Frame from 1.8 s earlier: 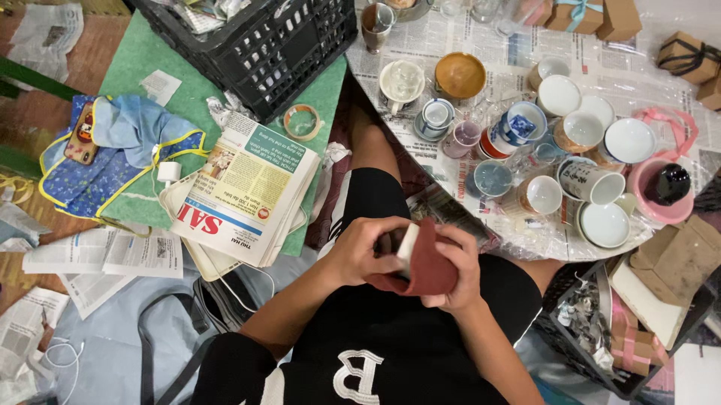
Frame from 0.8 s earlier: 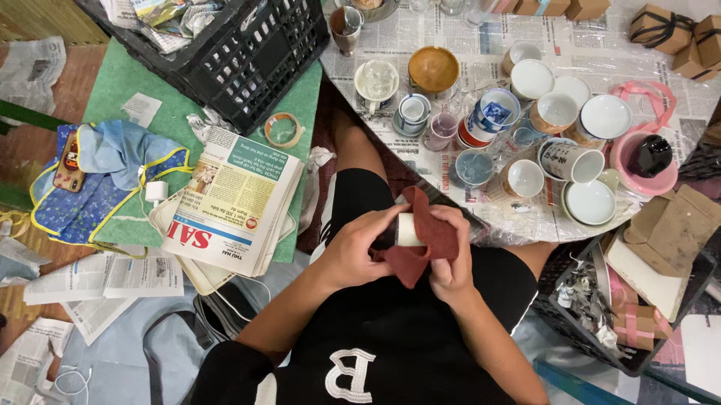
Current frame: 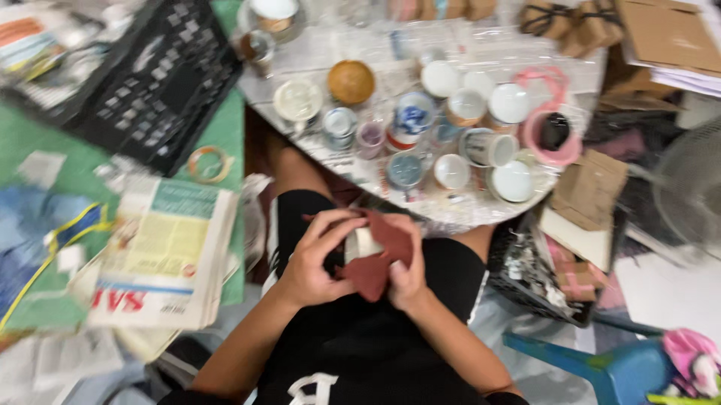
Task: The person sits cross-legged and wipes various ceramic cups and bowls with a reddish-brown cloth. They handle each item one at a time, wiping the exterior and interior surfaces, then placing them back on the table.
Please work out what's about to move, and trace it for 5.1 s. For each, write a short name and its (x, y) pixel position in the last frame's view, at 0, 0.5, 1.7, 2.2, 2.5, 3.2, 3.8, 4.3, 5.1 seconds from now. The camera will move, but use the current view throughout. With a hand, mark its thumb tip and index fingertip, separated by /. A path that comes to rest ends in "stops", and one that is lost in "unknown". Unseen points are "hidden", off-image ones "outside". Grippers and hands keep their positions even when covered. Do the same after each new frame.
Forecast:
reddish-brown cloth: (383, 254) (383, 253) (387, 280) (382, 234) (385, 255) (411, 259) (410, 261) (404, 269) (415, 263)
small white ceramic cup: (362, 243) (374, 233) (378, 261) (369, 255) (370, 253) (393, 244) (400, 243) (385, 257) (404, 246)
left hand: (363, 277)/(357, 224) (379, 243)/(386, 221) (388, 284)/(398, 242) (357, 224)/(384, 222) (361, 234)/(391, 233) (403, 266)/(383, 215) (393, 280)/(386, 222) (376, 266)/(381, 239) (384, 258)/(409, 237)
right hand: (392, 266)/(390, 220) (365, 275)/(395, 219) (377, 300)/(369, 247) (368, 277)/(379, 241) (371, 278)/(387, 238) (414, 249)/(413, 223) (429, 244)/(420, 215) (389, 293)/(404, 251) (432, 249)/(417, 218)

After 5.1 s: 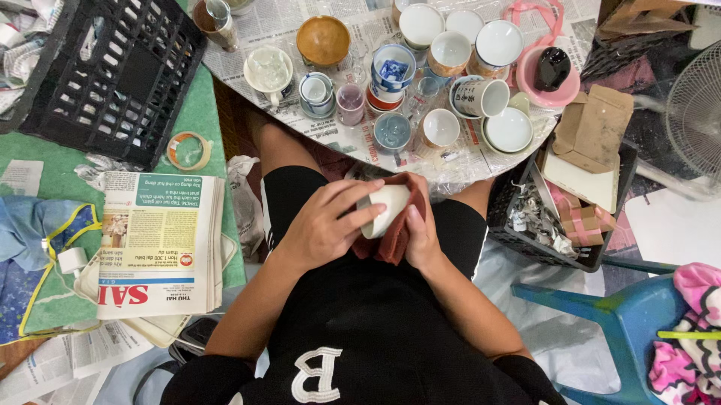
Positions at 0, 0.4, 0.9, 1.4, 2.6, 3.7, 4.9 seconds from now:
small white ceramic cup: (384, 209) (392, 208) (378, 224) (374, 204) hidden (377, 224) hidden
left hand: (366, 224)/(384, 199) (366, 238)/(359, 183) (367, 250)/(369, 208) (360, 218)/(382, 187) (369, 256)/(376, 221) (300, 236)/(297, 169) (349, 210)/(346, 219)
right hand: (414, 208)/(398, 177) (405, 245)/(421, 189) (386, 259)/(398, 211) (398, 205)/(391, 174) (331, 289)/(325, 225) (387, 264)/(381, 191) (389, 250)/(402, 180)

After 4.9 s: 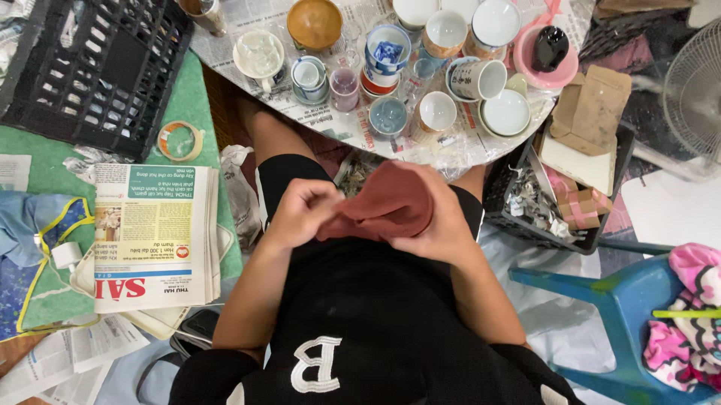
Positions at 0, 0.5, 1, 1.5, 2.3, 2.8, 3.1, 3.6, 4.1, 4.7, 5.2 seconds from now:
reddish-brown cloth: (385, 205) (372, 195) (376, 206) (373, 220) (361, 228) (362, 231) (370, 228) (371, 230) (408, 206) (387, 223) (354, 229)
small white ceramic cup: hidden hidden hidden (375, 226) (363, 229) hidden hidden hidden (406, 197) (368, 223) (371, 226)
left hand: (346, 197)/(343, 207) (384, 233)/(367, 159) (376, 246)/(370, 185) (366, 244)/(376, 167) (318, 200)/(327, 208) (320, 203)/(361, 198) (338, 236)/(361, 217) (368, 241)/(355, 220) (356, 235)/(373, 226) (379, 252)/(364, 200) (351, 232)/(349, 185)
right hand: (387, 237)/(398, 165) (358, 231)/(384, 160) (362, 249)/(387, 163) (359, 261)/(385, 180) (370, 268)/(372, 192) (392, 220)/(374, 185) (399, 229)/(378, 187) (386, 234)/(372, 192) (463, 197)/(422, 162) (424, 210)/(392, 184) (350, 262)/(371, 207)

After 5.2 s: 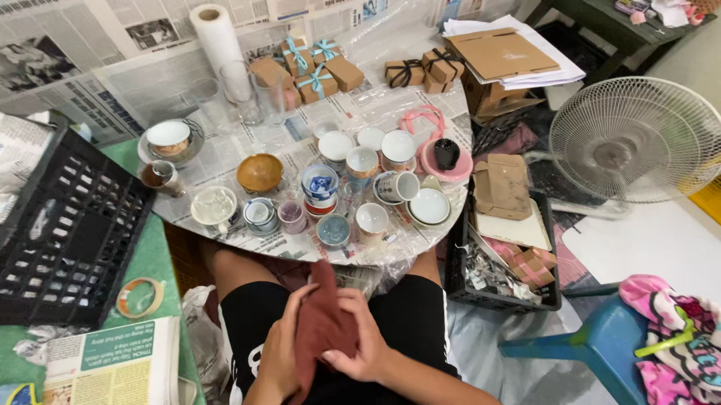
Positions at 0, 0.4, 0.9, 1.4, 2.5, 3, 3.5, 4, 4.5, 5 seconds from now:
reddish-brown cloth: (322, 326) (320, 312) (360, 311) (317, 317) (382, 301) (359, 303) (377, 294) (381, 316) (356, 276) (333, 259)
small white ceramic cup: (337, 320) (339, 321) (342, 323) hidden (364, 306) (363, 301) (362, 297) (343, 244) (295, 99) (305, 148)
left hand: (321, 330)/(313, 287) (332, 325)/(310, 283) (357, 342)/(337, 293) (334, 326)/(335, 297) (372, 329)/(358, 279) (364, 304)/(366, 284) (377, 309)/(358, 266) (351, 272)/(342, 214) (304, 119)/(293, 84) (305, 166)/(309, 138)
right hand: (323, 360)/(334, 302) (335, 346)/(335, 305) (374, 292)/(357, 281) (329, 347)/(331, 314) (386, 292)/(385, 266) (369, 303)/(365, 268) (393, 265)/(373, 261) (376, 288)/(365, 266) (351, 267)/(343, 240) (331, 243)/(320, 233)

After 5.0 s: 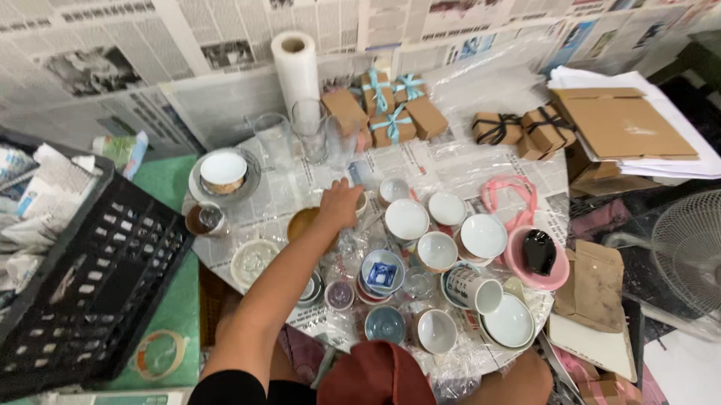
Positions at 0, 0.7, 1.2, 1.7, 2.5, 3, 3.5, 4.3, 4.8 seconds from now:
reddish-brown cloth: (375, 378) (373, 387) outside outside outside outside outside (321, 399) (340, 393)
amber ceramic bowl: (304, 225) (313, 217) (278, 196) outside outside outside outside outside (317, 398)
left hand: (353, 221)/(362, 188) (302, 208)/(304, 202) (252, 183)/(249, 166) (260, 387)/(290, 372) (288, 375)/(313, 354) (269, 377)/(295, 346) (296, 365)/(325, 347) (296, 362)/(329, 344) (294, 368)/(314, 335)
right hand: (376, 359)/(362, 330) (373, 358)/(352, 347) (429, 373)/(398, 364) (445, 394)/(408, 375) outside/(416, 352) outside outside/(320, 395) outside/(323, 391) outside/(345, 403)

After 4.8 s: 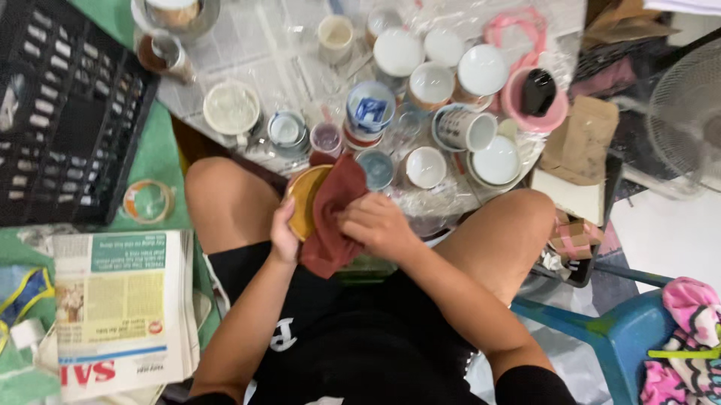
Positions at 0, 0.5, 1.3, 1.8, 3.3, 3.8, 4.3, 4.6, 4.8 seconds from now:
reddish-brown cloth: (335, 216) (343, 223) (346, 214) (334, 210) (319, 241) (317, 230) (319, 244) (353, 221) (344, 238)
amber ceramic bowl: (313, 202) (333, 203) (324, 200) (313, 192) (310, 198) (292, 205) (274, 212) (307, 223) (301, 212)
left hand: (288, 201)/(307, 175) (314, 202)/(332, 180) (302, 196)/(320, 177) (291, 192)/(310, 174) (325, 193)/(337, 176) (328, 190)/(338, 175) (313, 189)/(322, 175) (330, 200)/(340, 189) (325, 192)/(333, 182)
right hand: (346, 236)/(340, 224) (339, 268)/(320, 218) (330, 255)/(314, 222) (346, 236)/(333, 212) (321, 282)/(310, 231) (315, 267)/(318, 202) (323, 270)/(318, 224) (329, 253)/(337, 207) (319, 260)/(320, 220)

